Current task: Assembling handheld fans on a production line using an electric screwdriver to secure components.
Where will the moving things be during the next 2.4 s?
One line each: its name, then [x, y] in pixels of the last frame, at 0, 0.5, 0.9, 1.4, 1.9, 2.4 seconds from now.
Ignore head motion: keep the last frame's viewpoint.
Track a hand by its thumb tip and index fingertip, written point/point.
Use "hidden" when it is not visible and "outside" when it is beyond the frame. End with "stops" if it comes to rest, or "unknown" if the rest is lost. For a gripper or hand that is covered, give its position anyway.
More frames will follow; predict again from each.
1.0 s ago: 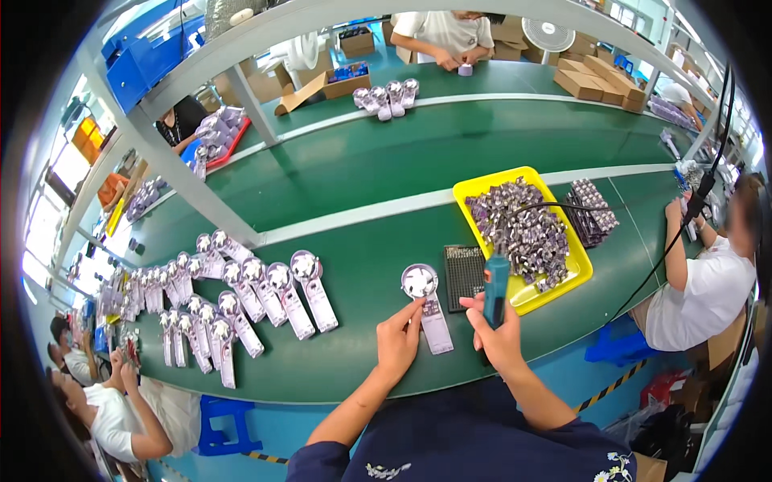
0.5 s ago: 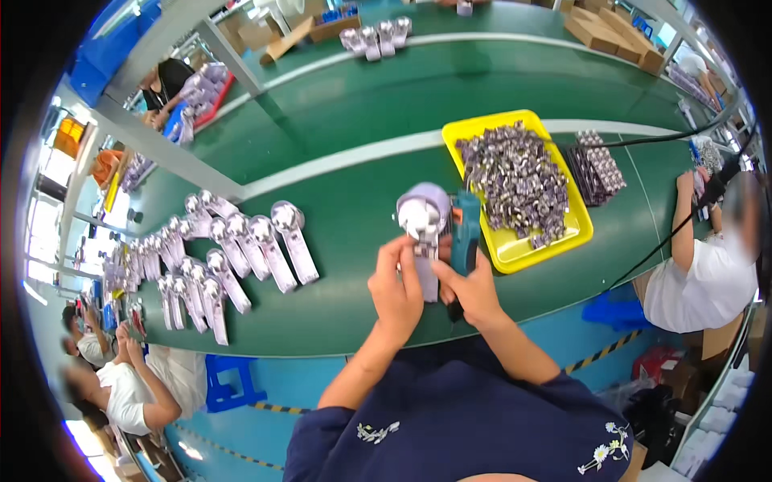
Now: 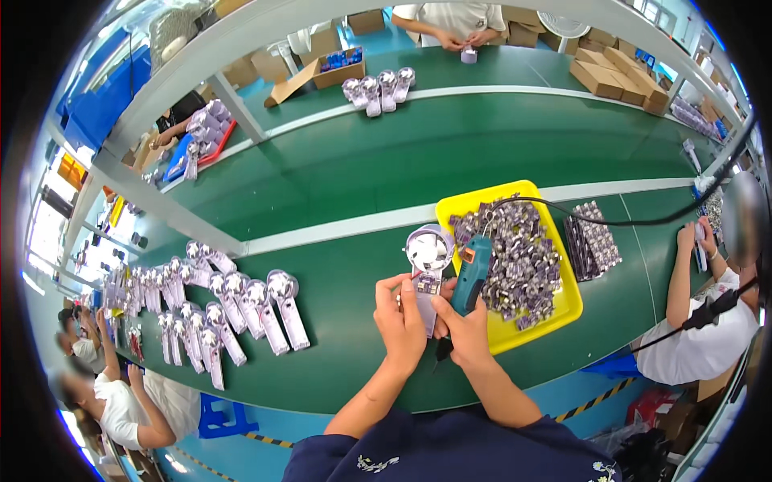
lilac handheld fan body: [428, 275] [429, 126] [425, 81] [419, 90] stops
teal electric screwdriver: [468, 284] [565, 345] [572, 372] [550, 370] [547, 363] [556, 351]
left hand: [405, 280]/[405, 277] [410, 126]/[409, 130] [414, 81]/[412, 83] [401, 86]/[399, 87] [408, 109]/[399, 96] [259, 297]/[250, 283]
right hand: [433, 298]/[444, 284] [533, 358]/[532, 347] [545, 380]/[541, 370] [528, 366]/[525, 362] [536, 367]/[528, 357] [570, 352]/[551, 335]

